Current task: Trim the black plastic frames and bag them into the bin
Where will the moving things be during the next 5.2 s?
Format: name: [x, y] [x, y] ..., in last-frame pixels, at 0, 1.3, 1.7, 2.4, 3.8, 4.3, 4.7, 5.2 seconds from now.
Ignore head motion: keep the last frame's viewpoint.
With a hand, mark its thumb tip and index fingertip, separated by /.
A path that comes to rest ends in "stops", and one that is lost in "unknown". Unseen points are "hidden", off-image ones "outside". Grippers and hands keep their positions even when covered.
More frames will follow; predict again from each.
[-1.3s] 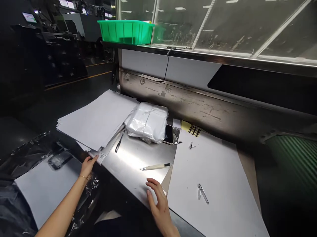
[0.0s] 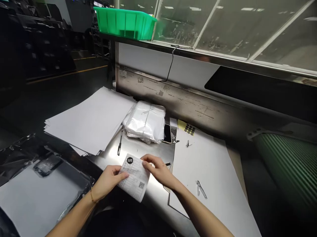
white printed label strip: [134, 177] [149, 201] [146, 193] [118, 164] [103, 166] [102, 165] [103, 168] [103, 168]
single white printed label: hidden hidden hidden [139, 190] hidden [118, 168] outside hidden
left hand: [130, 173]/[133, 176] [144, 182]/[139, 194] [140, 183]/[140, 190] [114, 153]/[116, 151] [96, 160]/[97, 156] [103, 176]/[105, 170] outside/[108, 235] [83, 213]/[85, 209]
right hand: [143, 162]/[139, 162] [139, 176]/[144, 182] [142, 176]/[142, 177] [133, 185]/[130, 180] [106, 160]/[105, 155] [117, 158]/[114, 162] [124, 236]/outside unknown

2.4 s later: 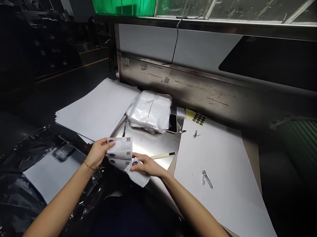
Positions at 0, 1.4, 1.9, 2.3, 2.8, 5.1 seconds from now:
white printed label strip: [120, 151] [108, 154] [107, 152] [108, 155] stops
single white printed label: [138, 174] hidden [121, 155] [128, 219] hidden hidden
left hand: [116, 141]/[117, 139] [101, 148]/[102, 145] [107, 161]/[109, 157] [114, 214]/[115, 211] [95, 192]/[96, 189] outside/[81, 230]
right hand: [132, 169]/[130, 166] [111, 148]/[110, 144] [120, 146]/[118, 150] [129, 213]/[127, 214] unknown

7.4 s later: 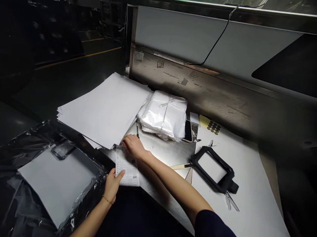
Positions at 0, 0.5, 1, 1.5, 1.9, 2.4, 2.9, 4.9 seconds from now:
white printed label strip: [126, 168] [132, 171] [132, 161] [133, 169] [123, 163] [120, 159] stops
left hand: [124, 169]/[125, 168] [130, 183]/[129, 181] [128, 170]/[127, 154] [131, 184]/[132, 171] [110, 149]/[111, 149] [106, 147]/[110, 143] [114, 165]/[111, 166] unknown
right hand: [122, 142]/[124, 141] [127, 130]/[128, 127] [129, 132]/[130, 129] [125, 149]/[125, 141] [122, 155]/[121, 144] [119, 142]/[122, 135] [129, 145]/[128, 139] [204, 126]/[206, 125]

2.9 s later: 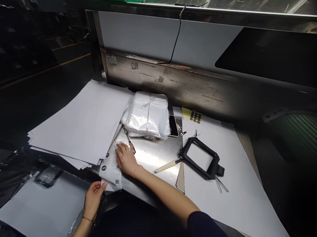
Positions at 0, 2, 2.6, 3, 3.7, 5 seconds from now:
yellow sheet of round black stickers: [192, 115] [193, 114] [197, 129] [202, 148] outside hidden
right hand: [116, 157]/[114, 151] [187, 119]/[188, 117] unknown

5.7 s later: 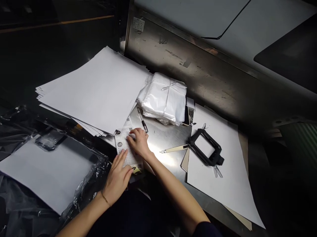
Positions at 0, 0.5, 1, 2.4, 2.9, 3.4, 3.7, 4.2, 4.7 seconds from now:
white printed label strip: [126, 146] [129, 146] [129, 146] [129, 146] [129, 146] [128, 144] [132, 141] [136, 143] [138, 145]
yellow sheet of round black stickers: [135, 169] [133, 190] [134, 196] [136, 198] [134, 202] [127, 193] [128, 181] [127, 187] [138, 173]
left hand: [130, 169]/[133, 174] [130, 174]/[134, 176] [132, 178]/[138, 174] [135, 180]/[137, 184] [135, 178]/[136, 184] [125, 171]/[126, 178] [133, 161]/[132, 165] [136, 166]/[136, 170] [137, 169]/[137, 174]
right hand: [128, 137]/[129, 134] [134, 178]/[129, 170] [136, 176]/[133, 173] [144, 184]/[136, 181] [142, 183]/[138, 183] [136, 154]/[135, 153] [137, 135]/[136, 136] [133, 140]/[133, 142] [133, 141]/[134, 143]

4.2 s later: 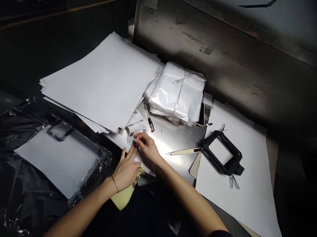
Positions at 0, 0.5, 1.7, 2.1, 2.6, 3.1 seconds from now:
white printed label strip: [139, 144] [141, 146] [145, 147] [145, 147] [145, 147] [141, 143]
yellow sheet of round black stickers: [127, 189] [140, 175] [134, 200] [133, 209] [135, 209] [130, 189]
left hand: [138, 167]/[137, 171] [139, 171]/[139, 175] [135, 181]/[130, 182] [134, 181]/[134, 177] [134, 181]/[134, 181] [132, 187]/[135, 193]
right hand: [136, 140]/[136, 142] [136, 140]/[137, 142] [152, 192]/[144, 186] [151, 196]/[145, 191] [153, 197]/[149, 194] [145, 154]/[141, 145]

